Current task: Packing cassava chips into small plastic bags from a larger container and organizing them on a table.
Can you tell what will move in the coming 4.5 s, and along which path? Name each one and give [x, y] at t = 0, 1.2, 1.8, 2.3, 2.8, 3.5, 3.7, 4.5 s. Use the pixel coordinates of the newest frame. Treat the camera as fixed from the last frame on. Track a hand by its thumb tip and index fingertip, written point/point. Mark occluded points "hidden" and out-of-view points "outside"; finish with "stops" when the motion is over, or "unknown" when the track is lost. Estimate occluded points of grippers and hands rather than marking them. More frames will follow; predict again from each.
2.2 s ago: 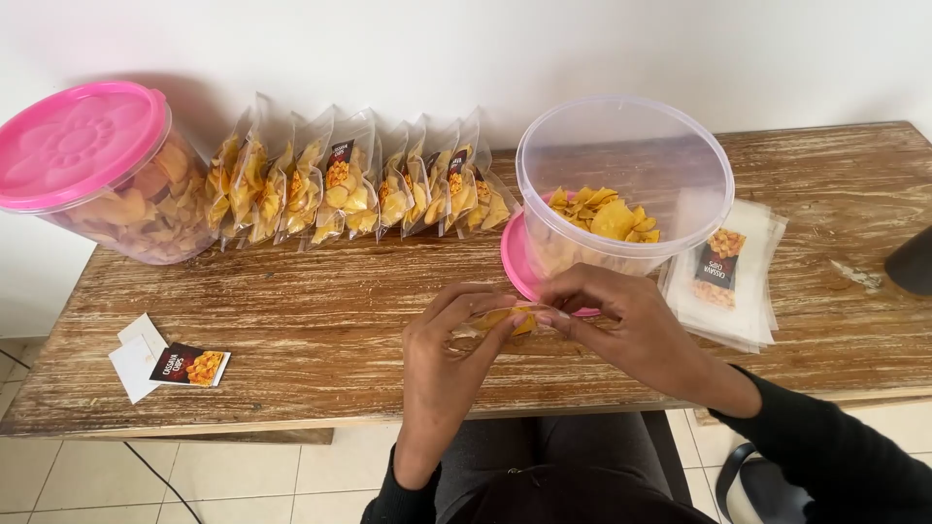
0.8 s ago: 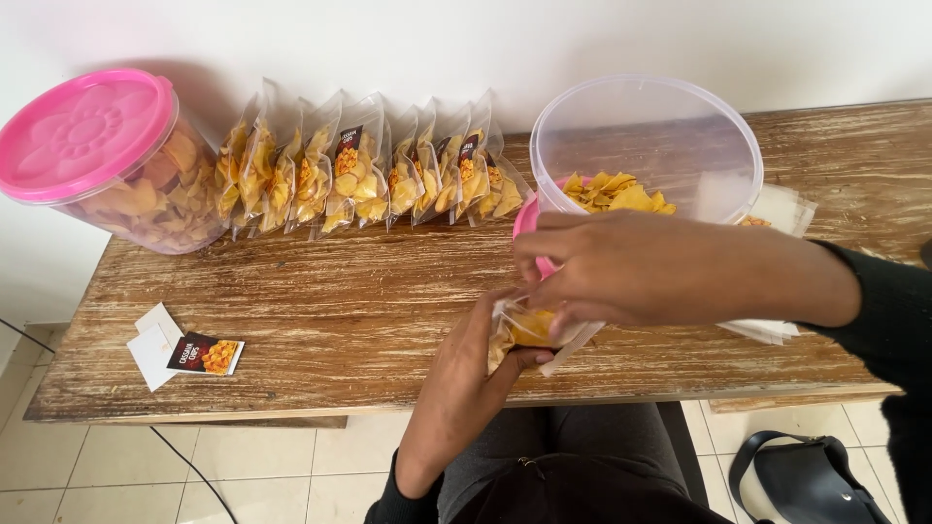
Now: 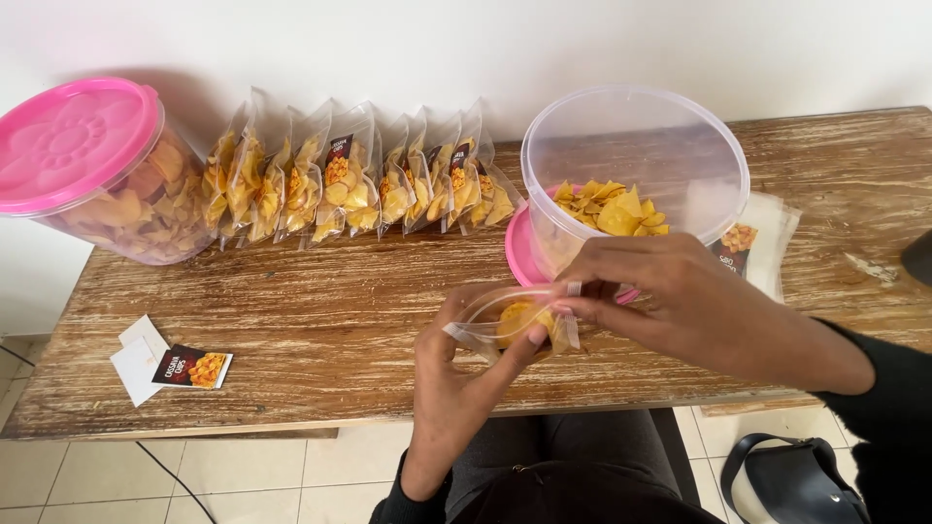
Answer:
filled clear bag of cassava chips: [520, 323] [441, 384] [381, 229] [397, 164] [371, 181] stops
clear plastic zip bag: hidden hidden hidden hidden hidden [740, 261] [744, 259] [846, 225]
left hand: [545, 330]/[523, 295] [384, 347]/[395, 333] [311, 182]/[300, 142] [354, 183]/[354, 179] [475, 235]/[481, 205] [737, 314]/[737, 307] [740, 311]/[744, 307] [846, 264]/[843, 227]
right hand: [567, 312]/[556, 303] [440, 348]/[438, 345] [355, 228]/[384, 134] [373, 133]/[413, 99] [474, 186]/[461, 148] [772, 234]/[792, 213] [776, 236]/[789, 218] [819, 314]/[844, 284]

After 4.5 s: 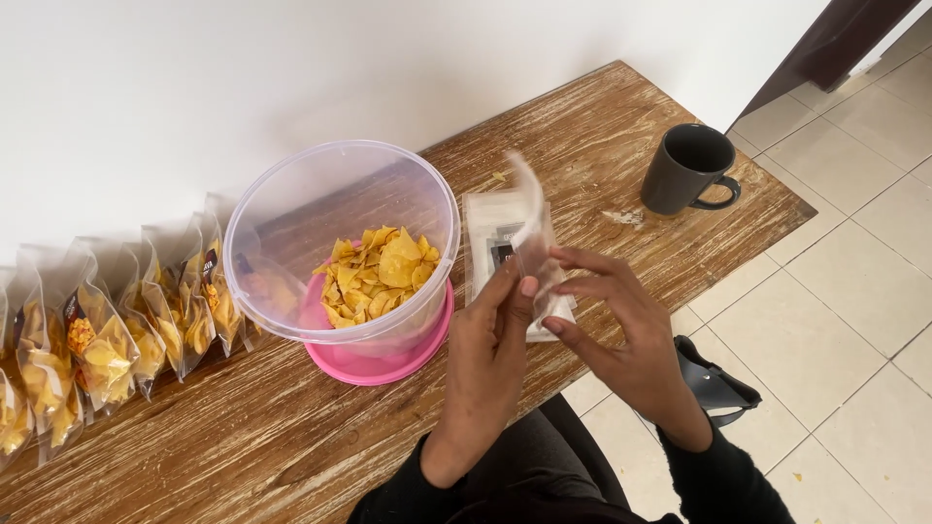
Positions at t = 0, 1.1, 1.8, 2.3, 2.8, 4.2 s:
clear plastic zip bag: [530, 240] [412, 376] [263, 458] [306, 450] [296, 411] [224, 517]
left hand: [533, 286]/[532, 240] [389, 388]/[379, 380] outside outside outside outside
right hand: [547, 326]/[553, 291] [569, 288]/[540, 244] [303, 505]/outside outside [328, 463]/[330, 446] outside

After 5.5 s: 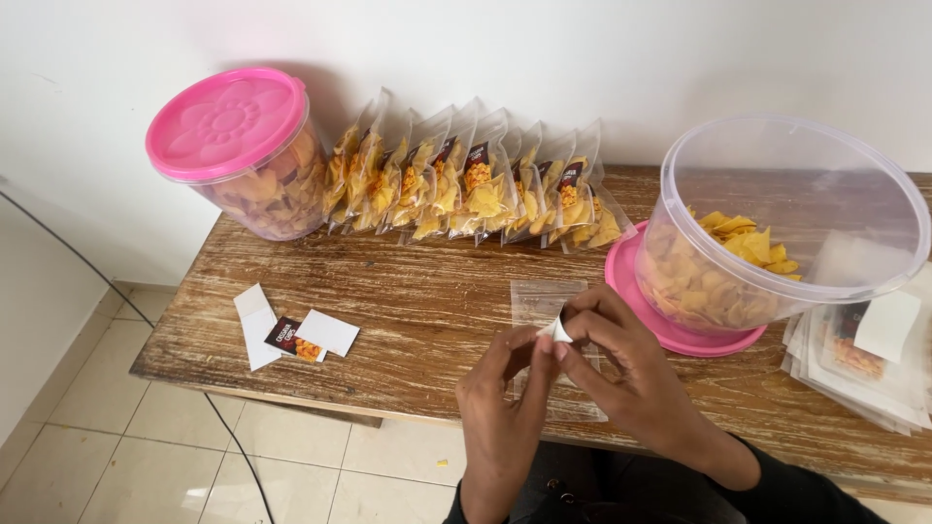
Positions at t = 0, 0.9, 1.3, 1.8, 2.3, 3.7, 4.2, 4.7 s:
clear plastic zip bag: [553, 346] [553, 346] [553, 346] [553, 346] [569, 354] [723, 293] [838, 322] [854, 323]
cassava chips label sticker: [558, 326] [578, 306] [577, 340] [568, 347] [581, 362] [784, 291] [888, 328] [907, 327]
left hand: [550, 344]/[547, 336] [551, 333]/[547, 319] [559, 352]/[545, 320] [552, 364]/[546, 334] [567, 429]/[539, 310] [699, 387]/[687, 324] [772, 406]/[792, 365] [799, 412]/[818, 365]
right hand: [553, 351]/[559, 357] [563, 324]/[560, 339] [577, 345]/[579, 339] [564, 352]/[559, 345] [561, 343]/[565, 271] [716, 378]/[702, 347] [770, 400]/[772, 383] [799, 400]/[782, 381]

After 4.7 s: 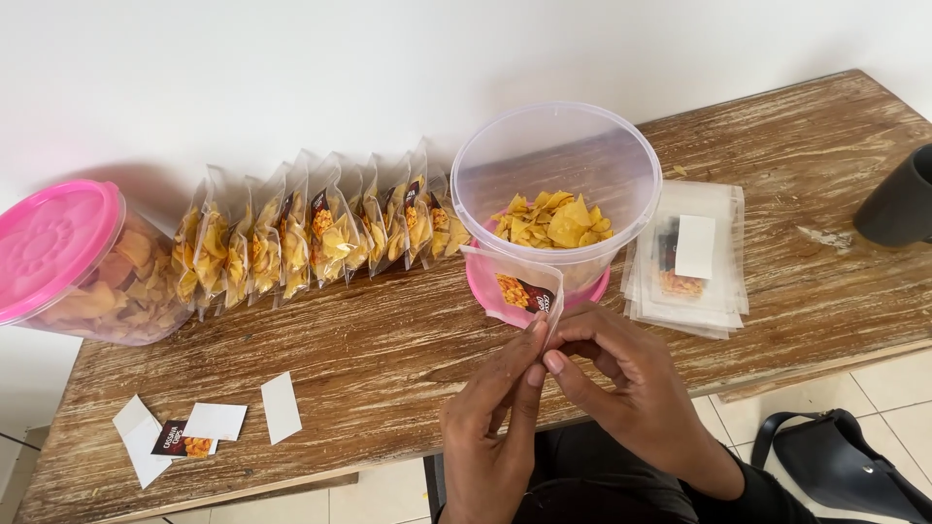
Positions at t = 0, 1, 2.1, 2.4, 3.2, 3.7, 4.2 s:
clear plastic zip bag: [521, 294] [547, 299] [491, 352] [403, 201] [443, 131] [423, 152] [424, 198]
cassava chips label sticker: [524, 294] [532, 284] [447, 373] hidden hidden hidden [378, 207]
left hand: [542, 374]/[546, 328] [537, 353]/[533, 392] [620, 353]/[624, 304] [535, 172]/[475, 121] [534, 163]/[449, 80] [500, 162]/[460, 82] [526, 211]/[476, 141]
right hand: [552, 361]/[540, 347] [571, 360]/[595, 341] [698, 442]/[583, 393] [601, 171]/[552, 144] [516, 236]/[498, 221] [526, 277]/[498, 275] [567, 140]/[559, 133]

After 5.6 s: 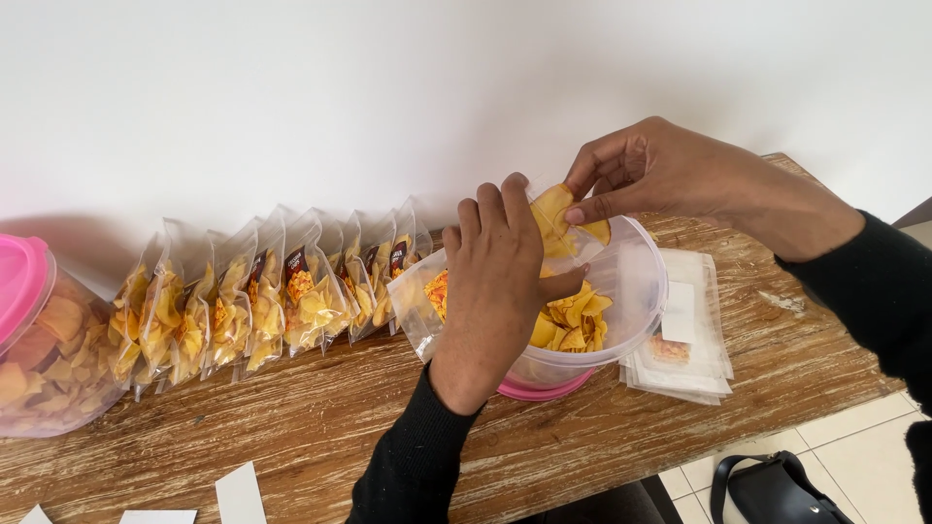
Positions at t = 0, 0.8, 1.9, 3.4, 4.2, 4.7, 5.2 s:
clear plastic zip bag: [481, 277] [453, 246] [443, 269] [466, 261] [465, 275] [461, 295] [487, 283]
cassava chips label sticker: [440, 293] hidden hidden hidden [392, 276] [415, 318] [434, 309]
left hand: [578, 277]/[522, 191] [536, 258]/[470, 182] [535, 292]/[471, 201] [526, 297]/[477, 203] [549, 299]/[473, 215] [555, 316]/[494, 209] [582, 283]/[513, 195]
right hand: [570, 223]/[566, 210] [567, 208]/[541, 209] [578, 271]/[554, 249] [548, 268]/[519, 272] [541, 288]/[535, 282] [595, 233]/[573, 224] [581, 217]/[574, 195]

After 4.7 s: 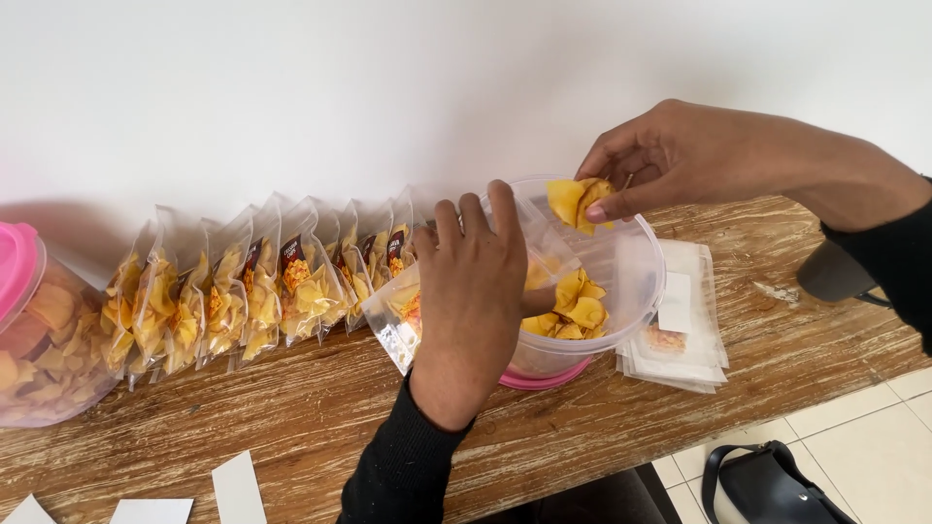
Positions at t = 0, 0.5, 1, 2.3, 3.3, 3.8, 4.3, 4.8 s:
clear plastic zip bag: [459, 284] [484, 272] [481, 267] [498, 249] outside outside [375, 518] [351, 222]
cassava chips label sticker: [412, 307] [431, 298] [432, 296] hidden outside outside outside [348, 223]
left hand: [553, 306]/[492, 197] [580, 272]/[512, 182] [584, 265]/[523, 178] [572, 258]/[461, 161] [462, 498]/[437, 456] outside [294, 482]/[302, 483] [327, 295]/[314, 269]
right hand: [594, 220]/[572, 211] [581, 204]/[574, 181] [582, 196]/[560, 178] [559, 251]/[554, 245] [475, 480]/[468, 470] outside/[438, 519] outside/[368, 425] [350, 210]/[378, 158]

